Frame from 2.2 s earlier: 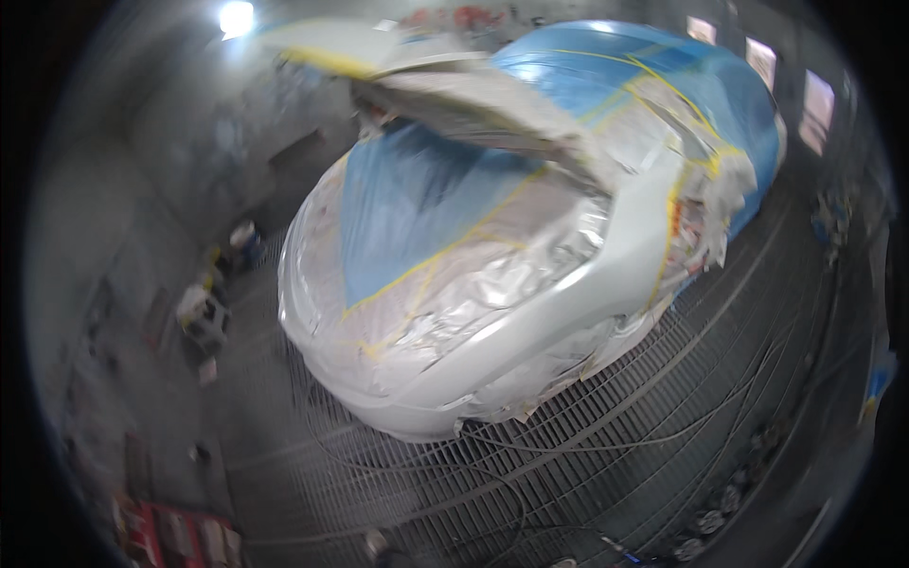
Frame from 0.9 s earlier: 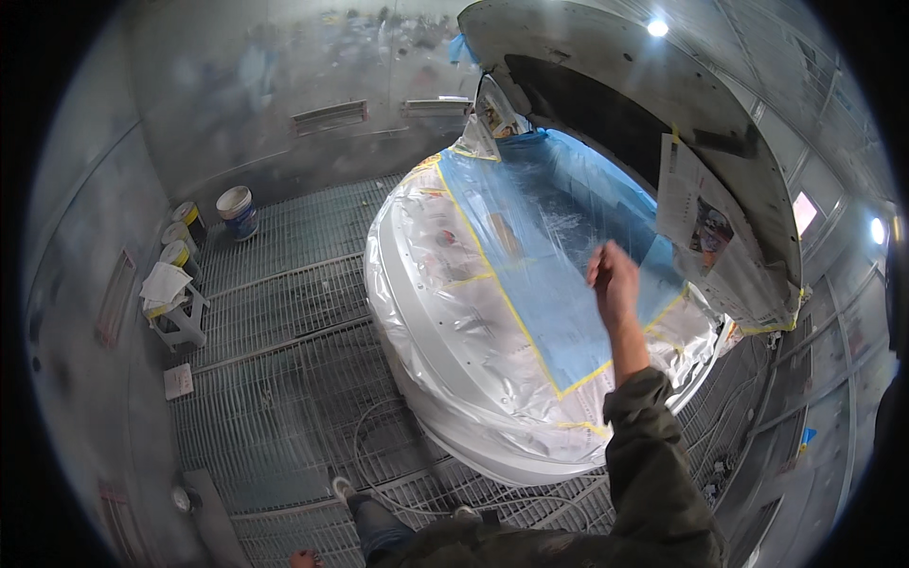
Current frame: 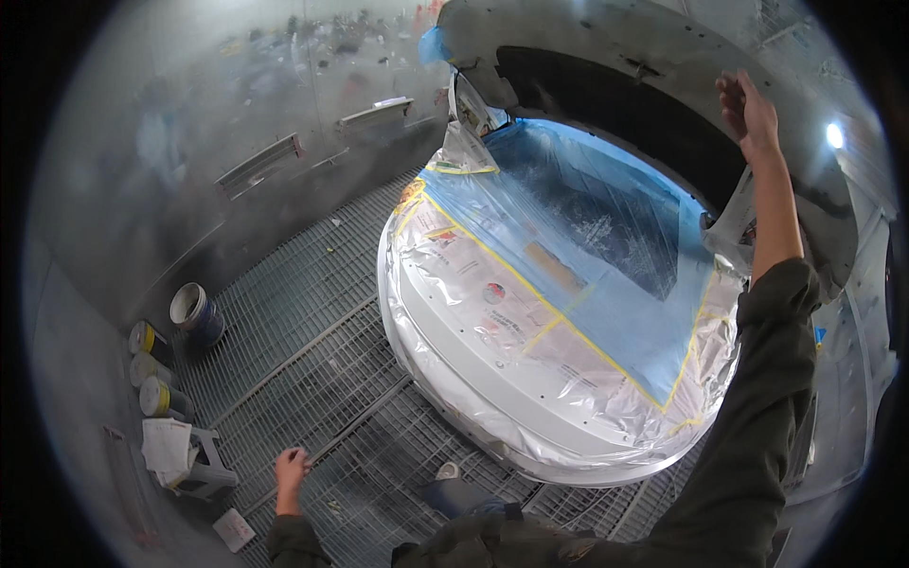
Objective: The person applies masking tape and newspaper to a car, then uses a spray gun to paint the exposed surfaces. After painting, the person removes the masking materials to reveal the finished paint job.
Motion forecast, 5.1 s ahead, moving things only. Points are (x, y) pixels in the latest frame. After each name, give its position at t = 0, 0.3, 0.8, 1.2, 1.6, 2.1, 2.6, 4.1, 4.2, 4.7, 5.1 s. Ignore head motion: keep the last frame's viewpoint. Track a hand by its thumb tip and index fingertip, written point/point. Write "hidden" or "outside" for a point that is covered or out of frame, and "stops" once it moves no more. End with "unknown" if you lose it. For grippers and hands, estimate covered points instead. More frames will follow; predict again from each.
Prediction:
left hand: (300, 450)/(302, 450) (326, 350)/(330, 354) (375, 241)/(378, 246) (386, 264)/(389, 271) (395, 324)/(392, 332) (447, 425)/(446, 422) (557, 494)/(544, 485) (773, 367)/(770, 365) (775, 358)/(772, 357) (779, 279)/(777, 278) (754, 272)/(751, 267)
right hand: (739, 69)/(725, 74) (699, 11)/(690, 20) (701, 19)/(703, 25) (656, 10)/(654, 19) (563, 351)/(556, 359) (456, 567)/(450, 564) outside (777, 421)/(773, 422) (778, 415)/(774, 417) (779, 353)/(776, 356) (774, 332)/(771, 335)

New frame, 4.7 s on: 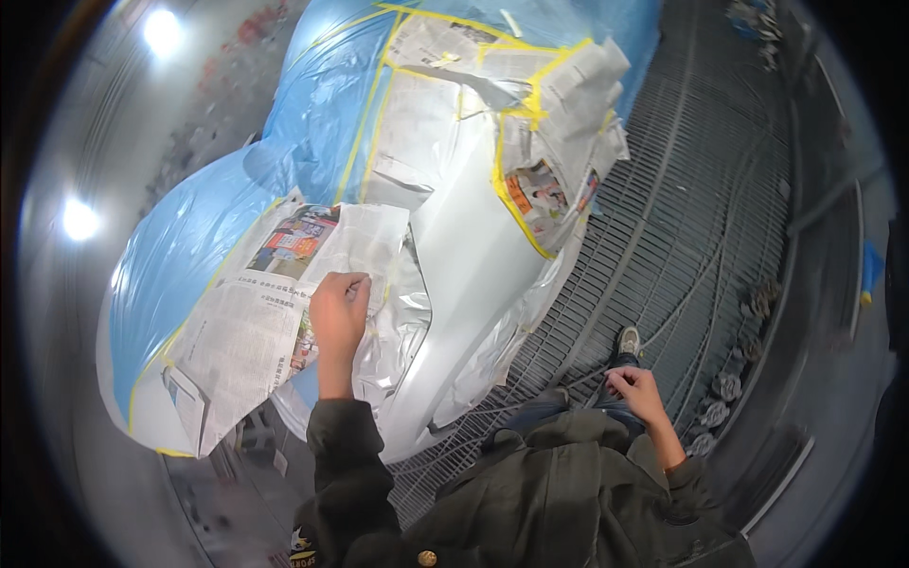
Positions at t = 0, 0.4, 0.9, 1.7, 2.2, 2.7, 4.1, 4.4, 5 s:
newspaper sheet with orange and purple photo: (270, 295) (270, 295) (270, 295) (285, 304) (282, 313) (279, 308) (280, 302) stops
left hand: (368, 286)/(364, 283) (377, 252)/(369, 245) (385, 236)/(372, 224) (356, 265)/(345, 264) (356, 264)/(350, 264) (355, 270)/(348, 266) (378, 257)/(370, 258) (385, 260)/(379, 257) (390, 271)/(387, 263)
right hand: (612, 376)/(606, 379) (610, 317)/(606, 322) (576, 279)/(573, 284) (376, 225)/(374, 227) (365, 257)/(363, 257) (359, 241)/(358, 242) (382, 244)/(384, 247) (389, 238)/(387, 240) (396, 232)/(399, 233)

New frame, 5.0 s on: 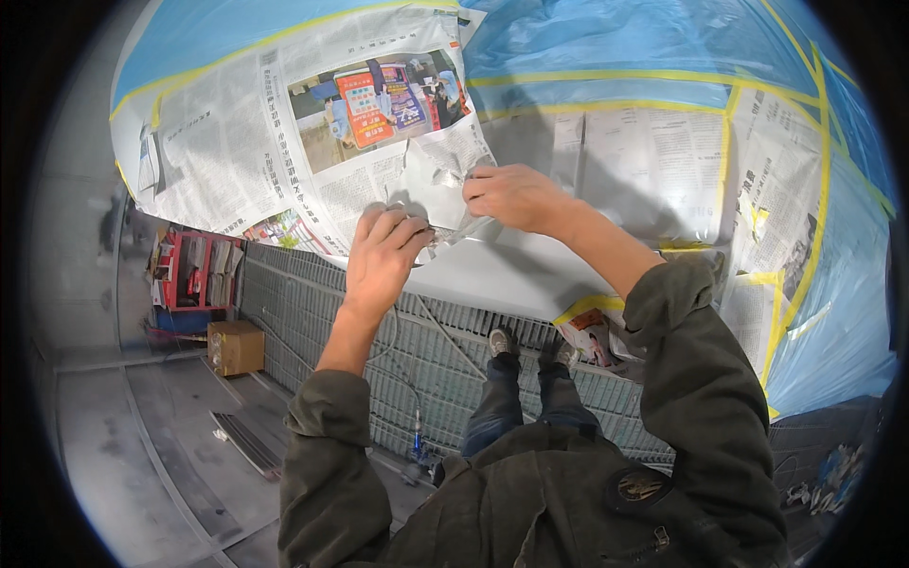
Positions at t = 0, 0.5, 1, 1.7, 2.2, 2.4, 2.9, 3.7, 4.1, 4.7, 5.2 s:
newspaper sheet with orange and purple photo: (305, 145) (308, 152) (311, 162) (322, 158) (316, 151) stops
left hand: (418, 247)/(428, 235) (402, 276)/(420, 238) (407, 313)/(407, 272) (585, 540)/(571, 538) (585, 532)/(572, 529) (590, 523)/(579, 519) (624, 517)/(619, 513) (647, 518)/(646, 517) (664, 504)/(659, 500) (630, 493)/(626, 488) (574, 464)/(572, 459)
right hand: (484, 210)/(485, 213) (506, 203)/(482, 212) (510, 194)/(478, 206) (508, 189)/(475, 207) (599, 110)/(566, 128) (675, 155)/(642, 167) (657, 498)/(640, 503) (703, 504)/(694, 507) (721, 494)/(711, 499) (691, 489)/(681, 490) (652, 490)/(644, 488)

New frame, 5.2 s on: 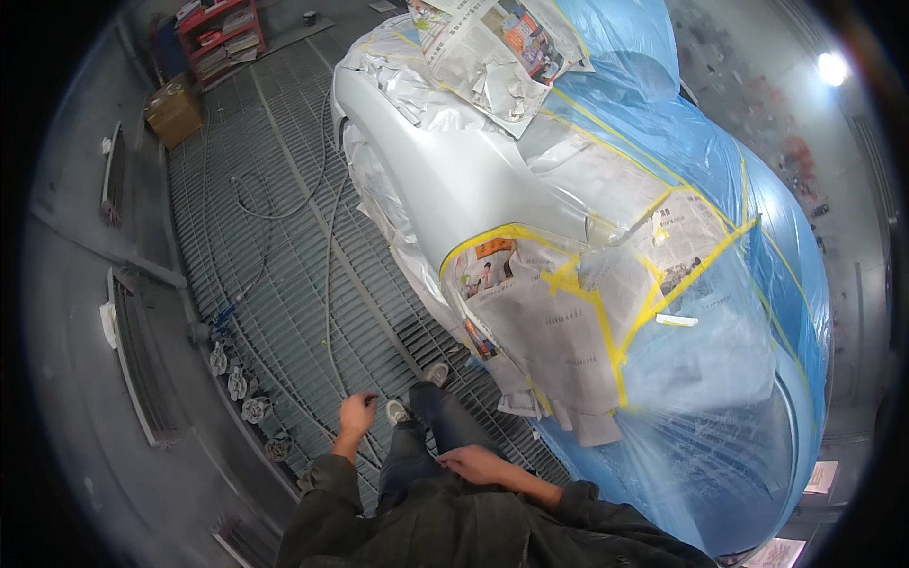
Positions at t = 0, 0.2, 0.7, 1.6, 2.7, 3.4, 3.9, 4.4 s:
left hand: (376, 400)/(374, 397) (409, 376)/(408, 371) (464, 181)/(472, 165) (499, 122)/(526, 94) (504, 159)/(503, 112) (494, 150)/(500, 108) (491, 144)/(511, 113) (479, 141)/(503, 116)
right hand: (447, 463)/(438, 460) (444, 431)/(437, 427) (433, 364)/(425, 363) (385, 293)/(374, 293) (405, 314)/(392, 315) (409, 321)/(397, 320) (398, 320)/(386, 318) (404, 327)/(392, 324)

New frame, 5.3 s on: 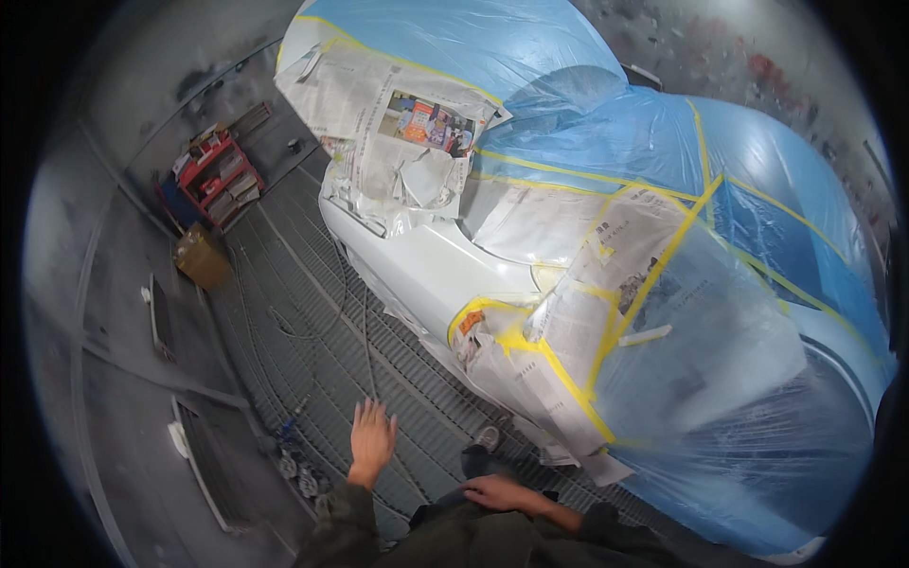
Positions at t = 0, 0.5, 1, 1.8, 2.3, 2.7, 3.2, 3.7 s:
left hand: (393, 421)/(382, 407) outside (514, 567)/outside outside outside outside (381, 519)/(378, 518) (357, 439)/(356, 436)
right hand: (464, 496)/(457, 489) outside outside outside outside outside (401, 513)/(406, 513) (390, 450)/(393, 452)

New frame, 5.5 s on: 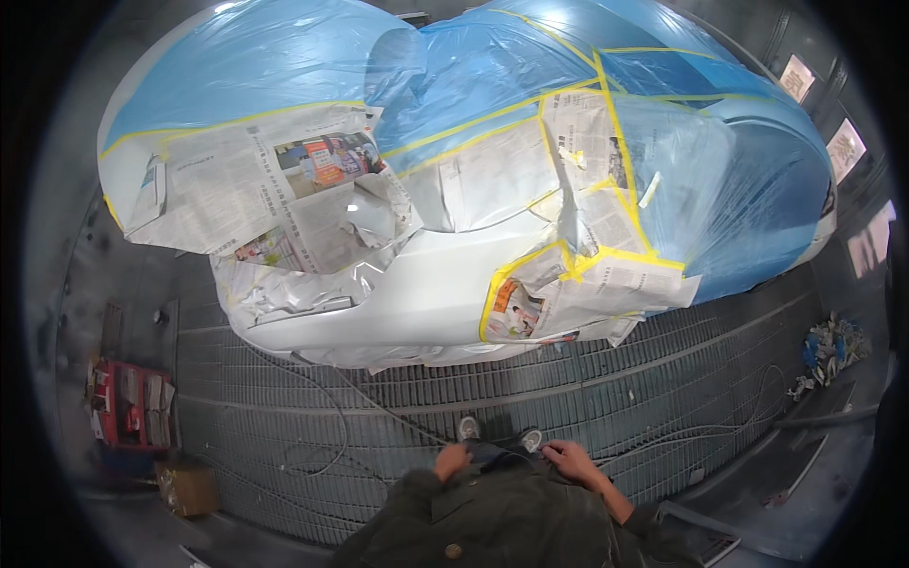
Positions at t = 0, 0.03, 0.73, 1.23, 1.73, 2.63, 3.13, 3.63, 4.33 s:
left hand: (476, 441)/(475, 436) (466, 451)/(464, 447) (454, 464)/(451, 462) (455, 463)/(451, 461) (458, 458)/(457, 457) (477, 448)/(475, 450) (492, 427)/(491, 427) (507, 298)/(505, 293) (505, 293)/(500, 288)
right hand: (544, 450)/(541, 449) (542, 449)/(538, 448) (521, 444)/(518, 446) (525, 446)/(522, 451) (524, 454)/(523, 458) (541, 464)/(542, 464) (577, 456)/(580, 455) (571, 478)/(572, 476) (592, 479)/(593, 479)

